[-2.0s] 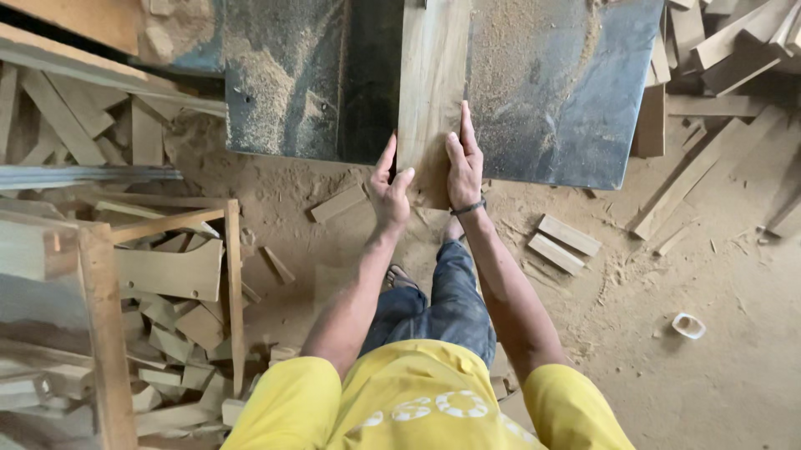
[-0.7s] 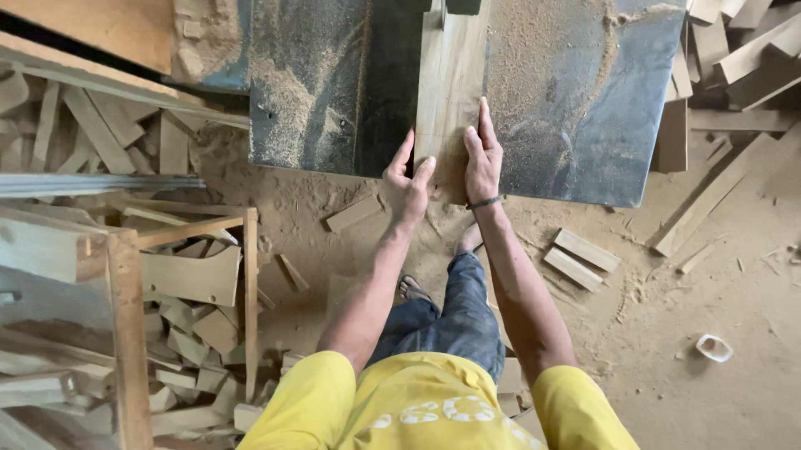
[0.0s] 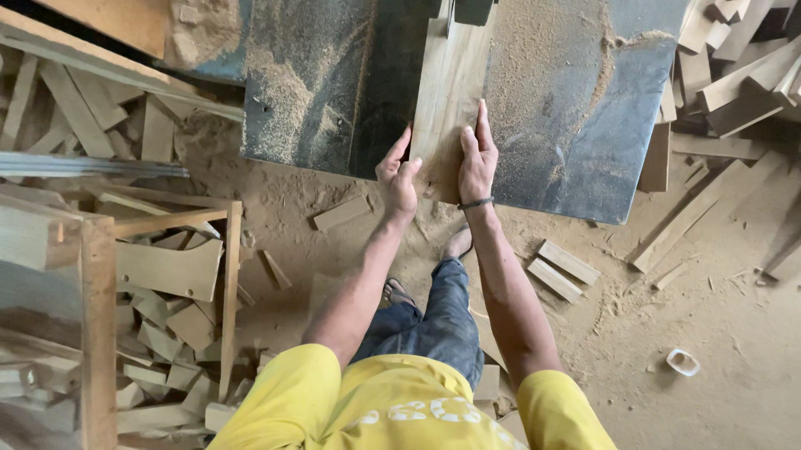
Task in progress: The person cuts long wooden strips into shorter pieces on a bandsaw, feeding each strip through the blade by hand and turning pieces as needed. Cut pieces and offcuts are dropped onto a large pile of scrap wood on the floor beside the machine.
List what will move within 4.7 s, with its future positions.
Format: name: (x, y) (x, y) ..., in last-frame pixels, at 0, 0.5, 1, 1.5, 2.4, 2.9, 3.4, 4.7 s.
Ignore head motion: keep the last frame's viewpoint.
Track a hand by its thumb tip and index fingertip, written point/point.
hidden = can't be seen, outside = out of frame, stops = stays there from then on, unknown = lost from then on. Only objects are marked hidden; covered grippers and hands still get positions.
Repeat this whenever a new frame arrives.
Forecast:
long wooden plank: (451, 90) (452, 88) (453, 85) (454, 82) (453, 75) (457, 69) (455, 66) (457, 58)
left hand: (416, 161)/(410, 126) (407, 146)/(410, 118) (412, 134)/(412, 109) (417, 118)/(416, 98) (419, 99)/(418, 80) (421, 88)/(421, 68) (422, 76)/(422, 56) (421, 52)/(425, 35)
right hand: (467, 129)/(483, 102) (470, 122)/(487, 94) (471, 110)/(488, 82) (473, 99)/(491, 71) (476, 78)/(493, 50) (476, 64)/(496, 34) (478, 52)/(499, 22) (481, 28)/outside

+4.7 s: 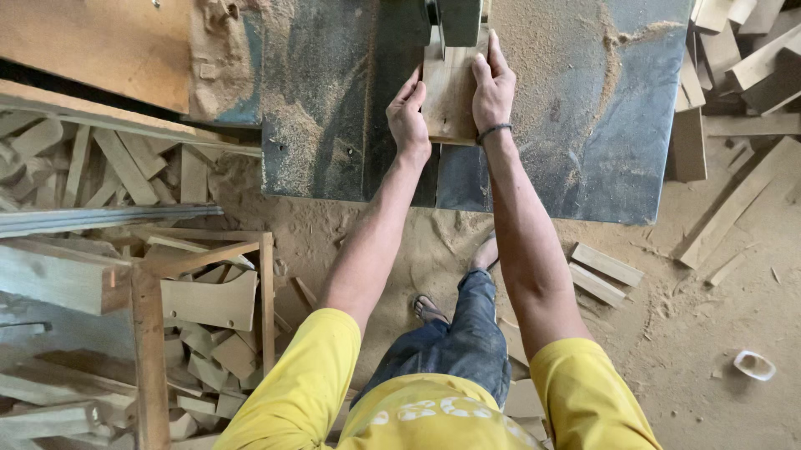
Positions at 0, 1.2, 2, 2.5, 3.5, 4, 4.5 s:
long wooden plank: (456, 72) (457, 58) (467, 27) (471, 11) outside (532, 24) (525, 179)
curved pale wooden strip: hidden hidden hidden hidden (351, 158) (334, 76) (300, 145)
left hand: (419, 71)/(422, 54) (429, 26)/(444, 27) outside outside (340, 243)/(315, 210) (340, 168)/(311, 134) (432, 264)/(432, 259)
right hand: (476, 40)/(496, 5) (480, 8)/outside outside outside outside (528, 117)/(544, 62) (467, 305)/(505, 268)

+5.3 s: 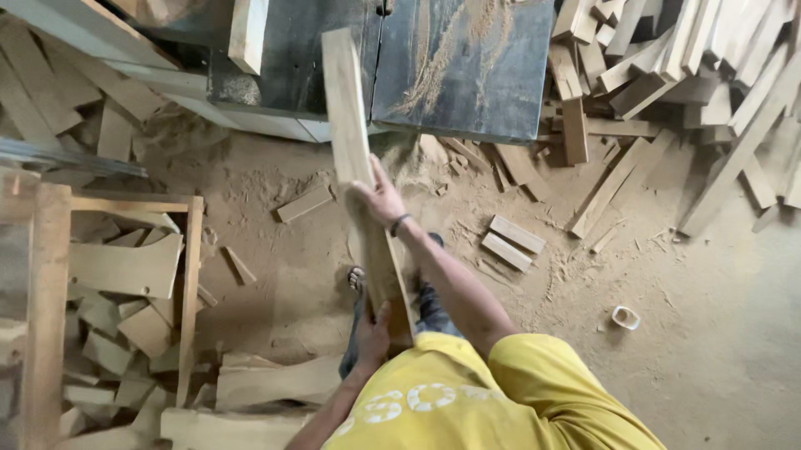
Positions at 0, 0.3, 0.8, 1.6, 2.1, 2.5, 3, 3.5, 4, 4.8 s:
long wooden plank: (360, 194) (472, 192) (371, 214) (401, 204) (386, 167) (384, 156) (383, 157) (374, 148) (375, 144) (374, 131)
left hand: (388, 305)/(373, 288) (423, 299)/(414, 273) (375, 324)/(369, 303) (382, 318)/(372, 290) (389, 282)/(380, 261) (390, 273)/(380, 254) (388, 270)/(377, 252) (375, 264)/(367, 244) (378, 261)/(368, 242) (372, 249)/(364, 233)
right hand: (353, 185)/(372, 152) (470, 175)/(477, 164) (368, 194)/(384, 167) (408, 189)/(422, 172) (390, 105)/(400, 79) (389, 96)/(397, 72) (390, 93)/(398, 71) (385, 87)/(394, 66) (388, 87)/(396, 66) (389, 79)/(396, 61)

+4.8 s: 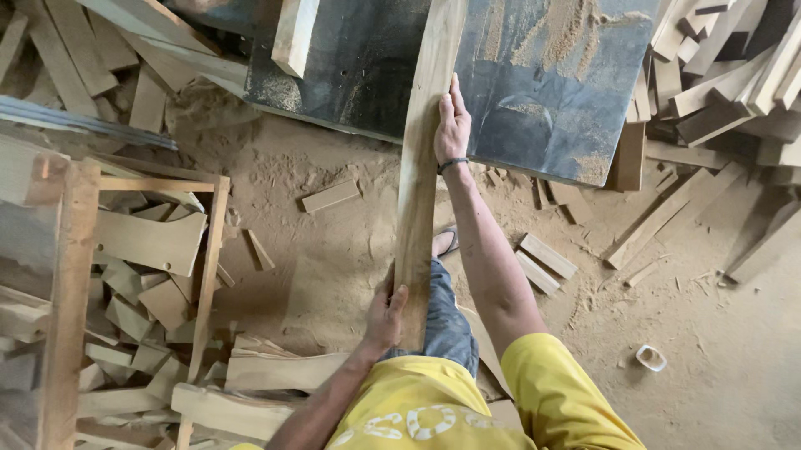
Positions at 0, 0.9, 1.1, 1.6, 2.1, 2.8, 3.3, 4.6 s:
long wooden plank: (422, 153) (428, 148) (429, 145) (430, 143) (429, 139) (429, 129) (431, 128) (434, 117)
left hand: (404, 286)/(396, 261) (416, 279)/(406, 254) (417, 277)/(408, 252) (418, 270)/(410, 245) (418, 263)/(408, 240) (414, 254)/(407, 230) (416, 247)/(410, 223) (419, 227)/(411, 205)
right hand: (445, 94)/(456, 72) (451, 83)/(462, 62) (453, 81)/(463, 59) (453, 74)/(462, 52) (455, 66)/(464, 44) (456, 52)/(467, 30) (458, 46)/(469, 24) (466, 21)/outside

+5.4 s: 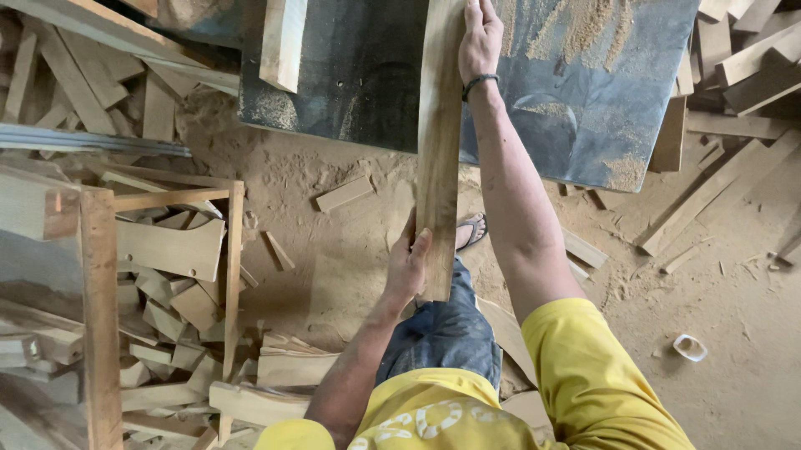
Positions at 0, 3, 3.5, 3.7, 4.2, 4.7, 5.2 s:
long wooden plank: (439, 115) (441, 88) (441, 78) (442, 74) (443, 77) (442, 75) (443, 69)
left hand: (428, 231)/(418, 207) (423, 172)/(419, 153) (423, 162)/(416, 141) (425, 155)/(420, 136) (449, 206)/(408, 152) (448, 194)/(409, 140) (450, 183)/(411, 130)

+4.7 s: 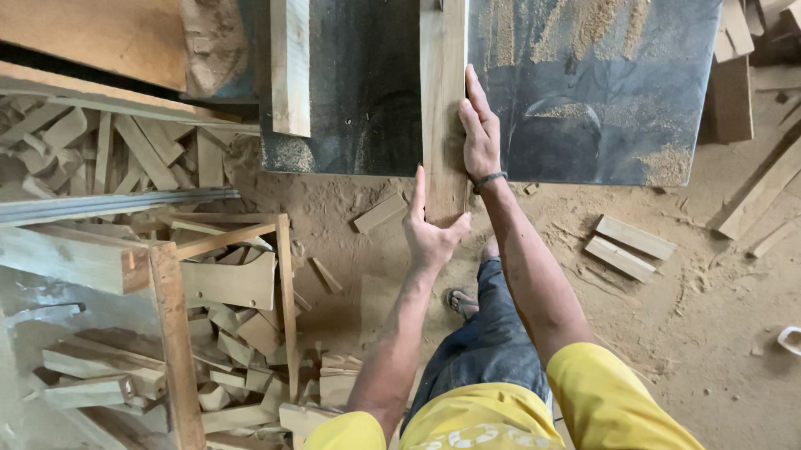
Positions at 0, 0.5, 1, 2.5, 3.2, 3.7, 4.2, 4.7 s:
long wooden plank: (443, 94) (443, 88) (445, 81) (445, 70) (445, 63) (444, 60) (445, 59) (445, 43)
left hand: (466, 213)/(419, 165) (467, 202)/(419, 154) (465, 193)/(419, 144) (465, 167)/(418, 116) (464, 152)/(419, 101) (463, 143)/(419, 91) (463, 138)/(420, 86) (462, 127)/(419, 75)
right hand: (465, 104)/(471, 70) (468, 90)/(470, 58) (469, 77)/(472, 45) (471, 52)/(474, 20) (472, 31)/outside (471, 14)/outside (471, 11)/outside (470, 2)/outside

